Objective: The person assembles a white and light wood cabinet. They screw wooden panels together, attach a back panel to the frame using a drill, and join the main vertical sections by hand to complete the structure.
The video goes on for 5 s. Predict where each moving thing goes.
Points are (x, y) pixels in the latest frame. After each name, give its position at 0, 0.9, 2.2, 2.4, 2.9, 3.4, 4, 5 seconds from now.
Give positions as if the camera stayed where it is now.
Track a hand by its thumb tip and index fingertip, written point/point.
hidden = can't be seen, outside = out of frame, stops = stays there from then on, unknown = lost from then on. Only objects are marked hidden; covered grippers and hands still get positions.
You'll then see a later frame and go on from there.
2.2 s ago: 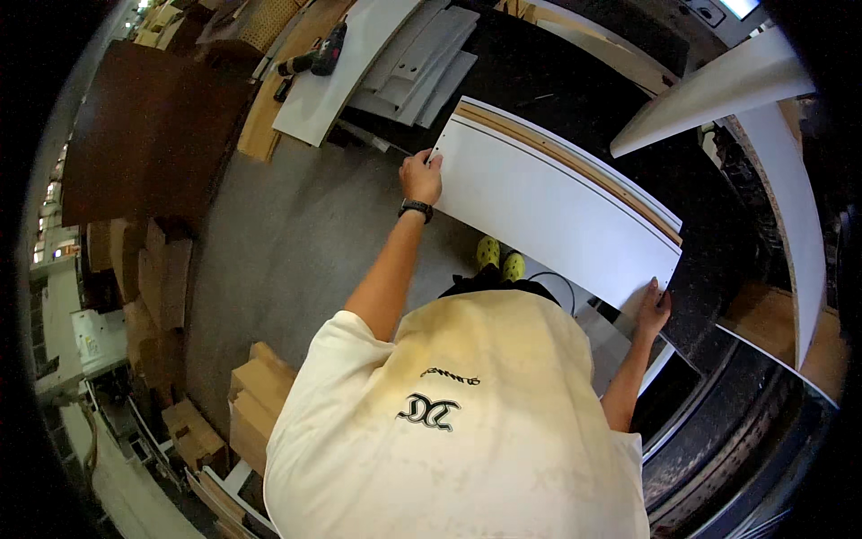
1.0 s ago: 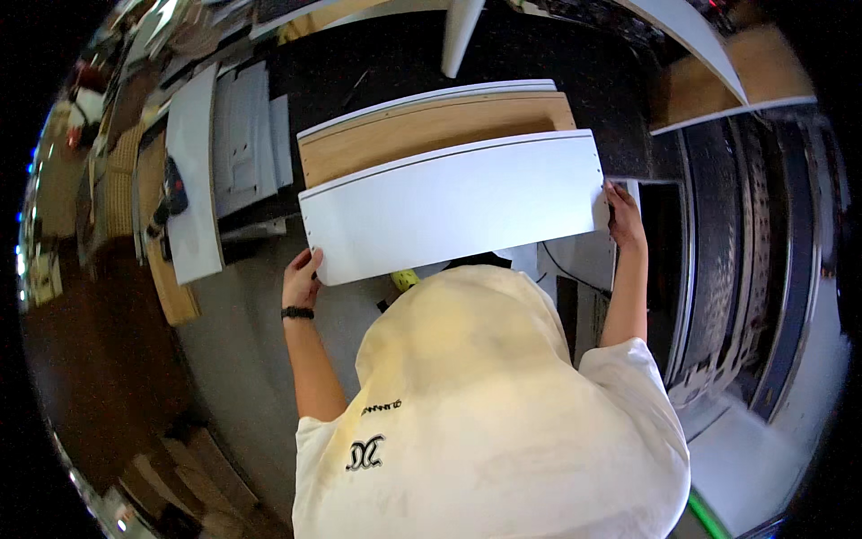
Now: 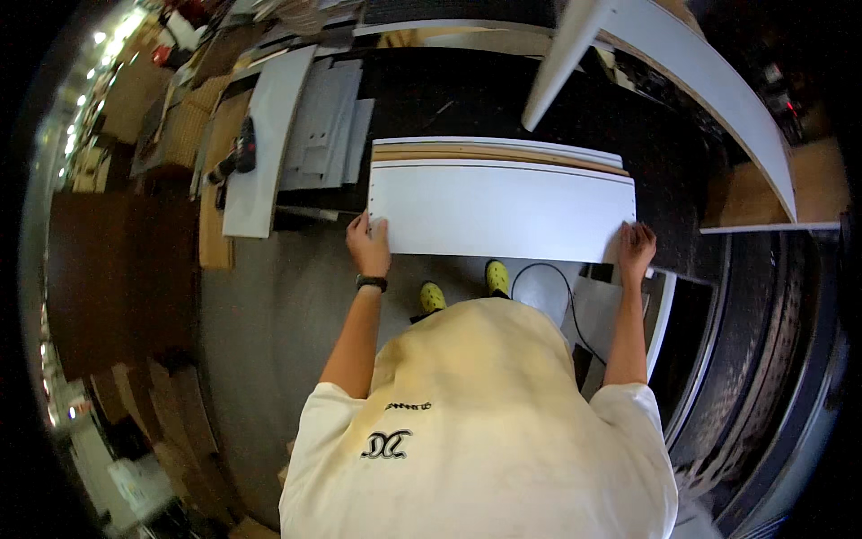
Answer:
white grooved panel: (504, 212) (484, 248) (296, 180) (301, 173) (271, 164) stops
light wood panel: (501, 154) (438, 205) (261, 165) (273, 156) (259, 158) (261, 152) hidden hidden
white grooved panel: (501, 141) (501, 141) (501, 141) (501, 141) (501, 141) (501, 141) (509, 187) (542, 217)
left hand: (383, 221)/(365, 213) (342, 246)/(358, 253) (238, 273)/(257, 271) (237, 264)/(255, 260) (223, 266)/(242, 254) (297, 299)/(306, 300) (441, 200)/(436, 171) (490, 222)/(489, 192)
right hand: (625, 226)/(636, 225) (618, 254)/(624, 248) (338, 68)/(360, 60) (347, 66)/(368, 58) (352, 117)/(352, 100) (554, 264)/(566, 259) (659, 285)/(673, 285) (636, 251)/(658, 254)

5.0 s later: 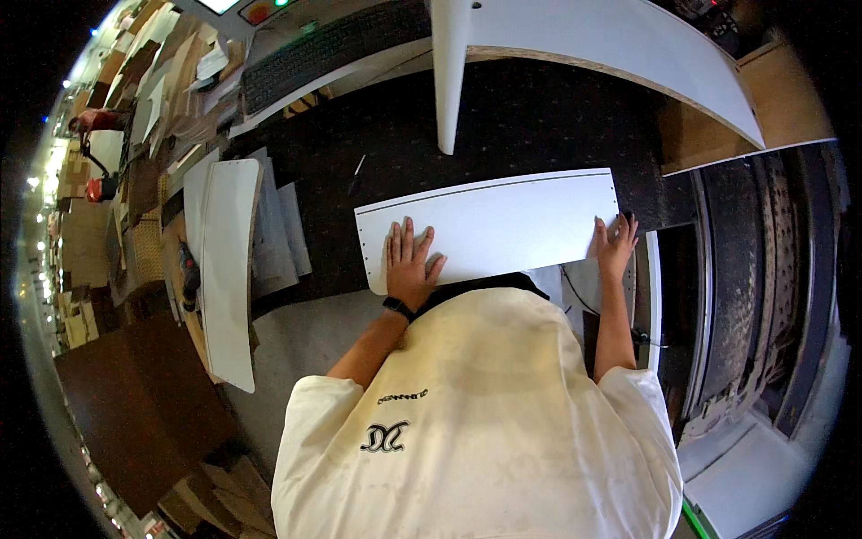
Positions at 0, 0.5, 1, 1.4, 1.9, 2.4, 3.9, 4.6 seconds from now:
white grooved panel: (492, 226) (549, 222) (563, 216) stops
white and light wood cabinet frame: (626, 43) (626, 43) (625, 49) (616, 46) (619, 43) (632, 51) (648, 156) (645, 159)
left hand: (441, 257)/(429, 230) (496, 243)/(488, 216) (447, 108)/(368, 78) (452, 39)/(411, 19) (442, 21)/(411, 6) (425, 29)/(372, 18) (423, 214)/(384, 207) (406, 223)/(355, 227)
right hand: (596, 223)/(621, 215) (672, 196)/(691, 195) (732, 134)/(749, 133) (742, 126)/(750, 124) (748, 122)/(756, 122) (771, 130)/(781, 129) (777, 199)/(786, 196) (774, 205)/(783, 202)

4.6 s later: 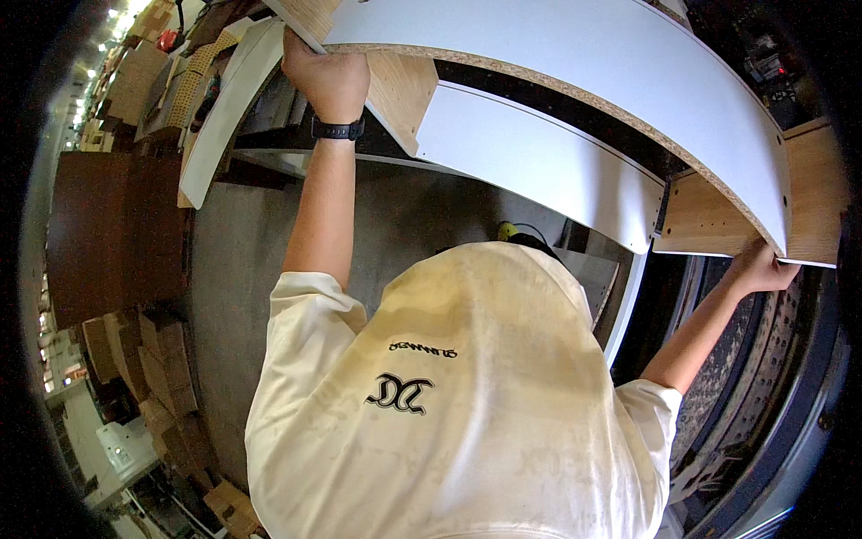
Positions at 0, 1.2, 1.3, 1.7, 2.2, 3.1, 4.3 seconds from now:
white and light wood cabinet frame: (606, 61) (610, 56) (612, 58) (605, 63) (602, 62) (569, 48) (654, 123)
left hand: (353, 21)/(318, 9) (358, 16)/(333, 0) (360, 17)/(332, 0) (352, 24)/(322, 10) (346, 25)/(321, 5) (371, 37)/(327, 19) (413, 21)/outside
right hand: (781, 223)/(793, 229) (781, 223)/(792, 229) (781, 223)/(791, 228) (776, 224)/(789, 229) (773, 223)/(783, 229) (767, 237)/(786, 247) (760, 295)/(777, 290)

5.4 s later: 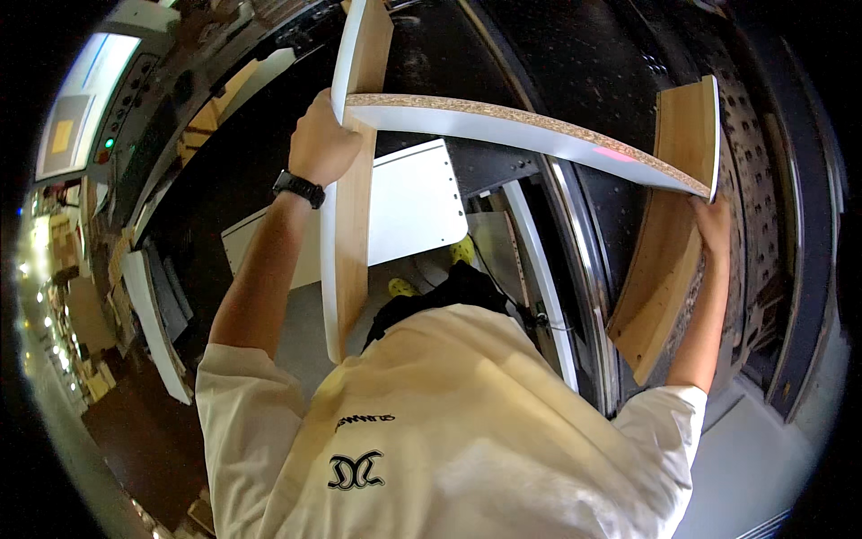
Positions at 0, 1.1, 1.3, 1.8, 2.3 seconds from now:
white grooved panel: (374, 213) (374, 213) (374, 213) (343, 215) (342, 225)
white and light wood cabinet frame: (539, 132) (484, 106) (477, 106) (360, 144) (412, 124)
left hand: (350, 128)/(341, 95) (331, 126)/(308, 111) (275, 229)/(277, 222) (310, 216)/(290, 194) (305, 223)/(290, 200)
right hand: (693, 196)/(696, 183) (662, 138)/(674, 118) (638, 123)/(668, 84) (316, 277)/(343, 208) (366, 230)/(385, 179)

